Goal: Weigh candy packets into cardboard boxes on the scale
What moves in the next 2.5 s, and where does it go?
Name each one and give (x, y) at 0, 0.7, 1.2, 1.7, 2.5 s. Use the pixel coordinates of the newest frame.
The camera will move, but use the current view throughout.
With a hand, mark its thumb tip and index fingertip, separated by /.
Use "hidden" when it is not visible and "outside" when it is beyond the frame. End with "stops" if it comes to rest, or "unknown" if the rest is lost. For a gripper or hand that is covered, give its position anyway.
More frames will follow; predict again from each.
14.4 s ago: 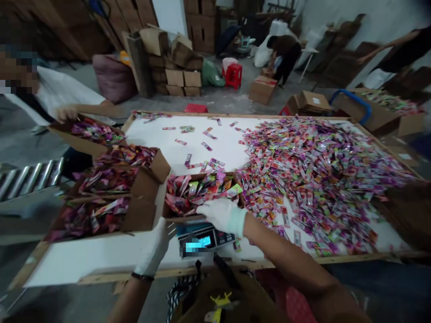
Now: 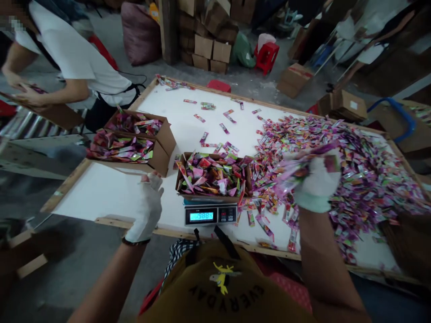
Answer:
handful of candy packets: (304, 165) (282, 174) (282, 181) hidden hidden
left hand: (143, 175)/(158, 173) (150, 182)/(163, 182) (143, 196)/(154, 193) (169, 175)/(169, 165) (229, 187)/(231, 188)
right hand: (318, 154)/(318, 154) (280, 171)/(269, 164) (297, 178)/(287, 167) (288, 195)/(288, 181) (269, 154)/(264, 149)

